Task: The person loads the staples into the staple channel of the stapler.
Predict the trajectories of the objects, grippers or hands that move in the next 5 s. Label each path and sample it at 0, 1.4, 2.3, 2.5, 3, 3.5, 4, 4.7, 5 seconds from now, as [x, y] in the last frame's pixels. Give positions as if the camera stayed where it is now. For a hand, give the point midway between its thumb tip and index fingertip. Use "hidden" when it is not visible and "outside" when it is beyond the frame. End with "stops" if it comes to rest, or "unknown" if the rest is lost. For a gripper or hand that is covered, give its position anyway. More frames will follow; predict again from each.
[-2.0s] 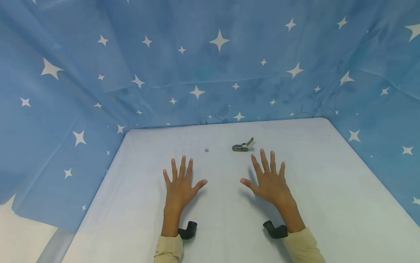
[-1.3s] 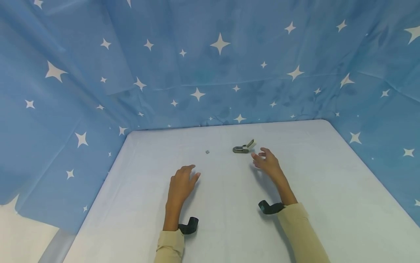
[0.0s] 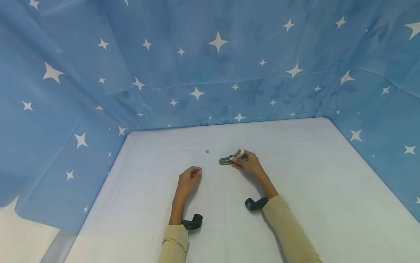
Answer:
small strip of metal staples: [207, 151] [207, 151] [208, 150] [209, 149] [214, 152] [224, 157] hidden hidden hidden
left hand: [204, 171] [212, 149] [212, 151] [211, 150] [216, 152] [228, 157] [232, 158] stops

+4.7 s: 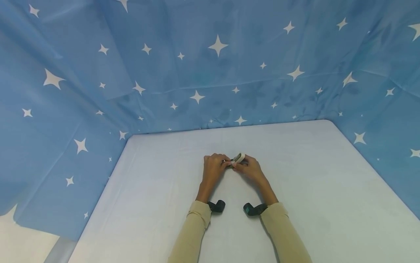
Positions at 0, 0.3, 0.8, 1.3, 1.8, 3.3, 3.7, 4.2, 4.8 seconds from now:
right hand: [238, 163] [238, 163] [238, 163] [238, 163] [238, 163] [241, 160] [240, 158] [235, 157] [229, 159]

